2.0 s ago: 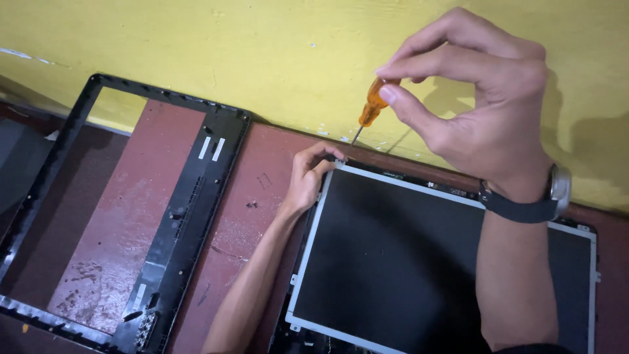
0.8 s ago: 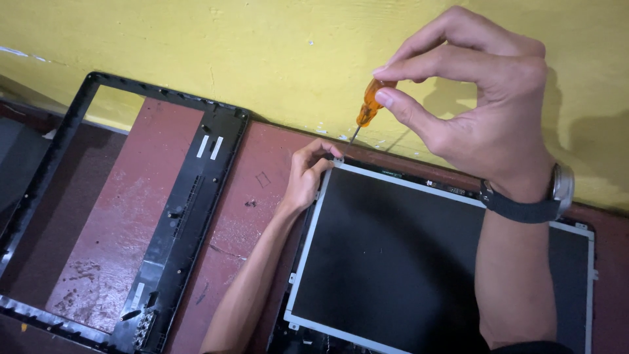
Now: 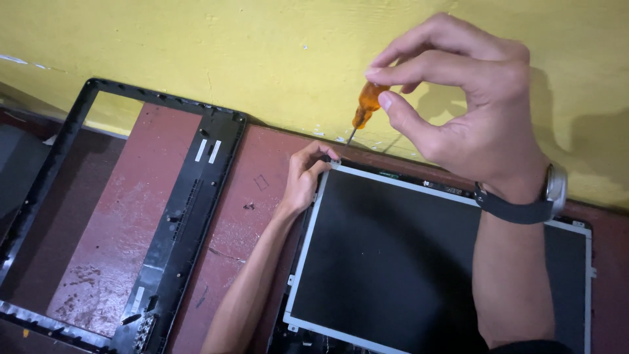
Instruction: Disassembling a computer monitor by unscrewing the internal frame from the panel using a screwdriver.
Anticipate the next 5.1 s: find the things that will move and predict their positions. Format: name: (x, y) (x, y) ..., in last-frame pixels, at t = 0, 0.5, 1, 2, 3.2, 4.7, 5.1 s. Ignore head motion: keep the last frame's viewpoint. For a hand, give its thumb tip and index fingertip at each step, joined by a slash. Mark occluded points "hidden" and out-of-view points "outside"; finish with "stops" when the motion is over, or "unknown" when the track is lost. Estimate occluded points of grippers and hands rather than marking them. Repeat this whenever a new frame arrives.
right hand: (370, 86)/(372, 81) (372, 84)/(371, 79) (366, 90)/(370, 79) (355, 97)/(366, 87) (366, 89)/(363, 75) (359, 80)/(365, 69) (355, 77)/(367, 69)

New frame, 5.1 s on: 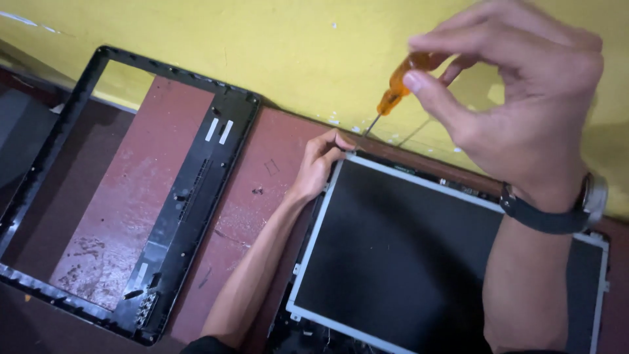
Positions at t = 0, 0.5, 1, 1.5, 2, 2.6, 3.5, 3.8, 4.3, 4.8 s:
right hand: (399, 59)/(415, 51) (403, 67)/(401, 51) (387, 81)/(409, 55) (404, 60)/(415, 54) (409, 62)/(413, 48) (391, 64)/(413, 55) (392, 71)/(406, 59) (407, 64)/(409, 35) (414, 48)/(414, 47) (419, 51)/(418, 39)

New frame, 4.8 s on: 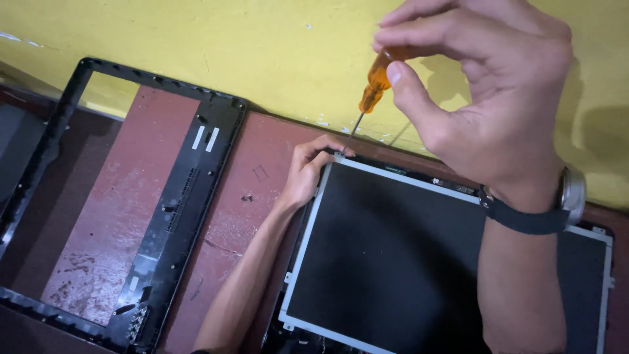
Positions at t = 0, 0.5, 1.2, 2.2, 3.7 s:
left hand: (332, 157)/(348, 156) (331, 158)/(344, 154) (332, 159)/(345, 154) (332, 159)/(344, 155) (343, 151)/(347, 151)
right hand: (386, 52)/(382, 39) (385, 56)/(384, 48) (360, 76)/(380, 70) (367, 66)/(380, 32) (373, 64)/(384, 33)

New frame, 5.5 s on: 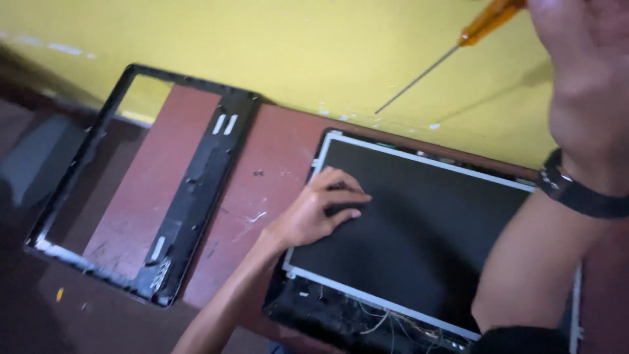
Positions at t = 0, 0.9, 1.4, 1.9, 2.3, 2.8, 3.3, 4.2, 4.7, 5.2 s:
orange-handled screwdriver: hidden hidden hidden (339, 217) (331, 214) (336, 218) (327, 227) (328, 234) (337, 233) (333, 239)
monitor panel with silver frame in black casing: (432, 248) (429, 240) (446, 222) (440, 227) stops
left hand: (360, 213)/(370, 199) (339, 330)/(325, 265) (358, 308)/(323, 229) (325, 243)/(334, 238) (324, 242)/(336, 234) (320, 238)/(330, 228) (305, 231)/(319, 220) (311, 221)/(316, 214) (329, 162)/(330, 160) (336, 166)/(330, 158)

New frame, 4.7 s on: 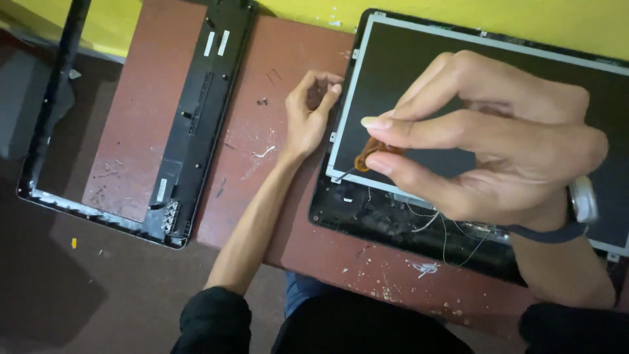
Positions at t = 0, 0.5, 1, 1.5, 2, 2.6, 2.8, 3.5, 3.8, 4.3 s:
orange-handled screwdriver: (371, 154) (365, 163) (359, 164) (363, 159) (367, 164) (364, 167) (365, 163) (366, 166) (371, 163) (352, 167)
left hand: (338, 86)/(340, 83) (347, 91)/(340, 80) stops
right hand: (358, 153)/(371, 125) (352, 173)/(360, 145) (366, 163)/(362, 135) (390, 148)/(374, 144) (396, 160)/(385, 151) (394, 168)/(380, 157) (391, 162)/(385, 155) (389, 166)/(385, 155) (404, 156)/(393, 147) (385, 159)/(371, 166)

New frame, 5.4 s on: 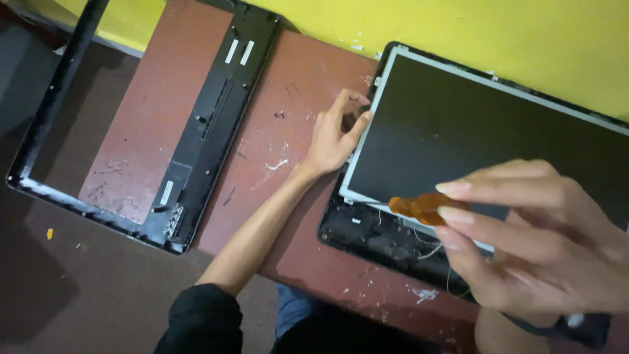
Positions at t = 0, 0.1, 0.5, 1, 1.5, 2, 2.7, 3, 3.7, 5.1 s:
orange-handled screwdriver: (415, 207) (419, 201) (414, 199) (426, 215) (422, 211) (418, 218) (416, 209) stops
left hand: (369, 112)/(366, 106) (369, 113)/(366, 106) (373, 114)/(368, 104) (378, 114)/(366, 107) (376, 113)/(366, 105) (374, 114)/(363, 103) (374, 114)/(367, 97) stops
right hand: (442, 224)/(453, 213) (454, 222)/(462, 204) (424, 221)/(436, 208) (445, 238)/(448, 226) (450, 245)/(448, 225) (444, 241)/(449, 227) (452, 231)/(447, 210) (459, 230)/(453, 206) (434, 226)/(449, 212) (442, 228)/(452, 218)

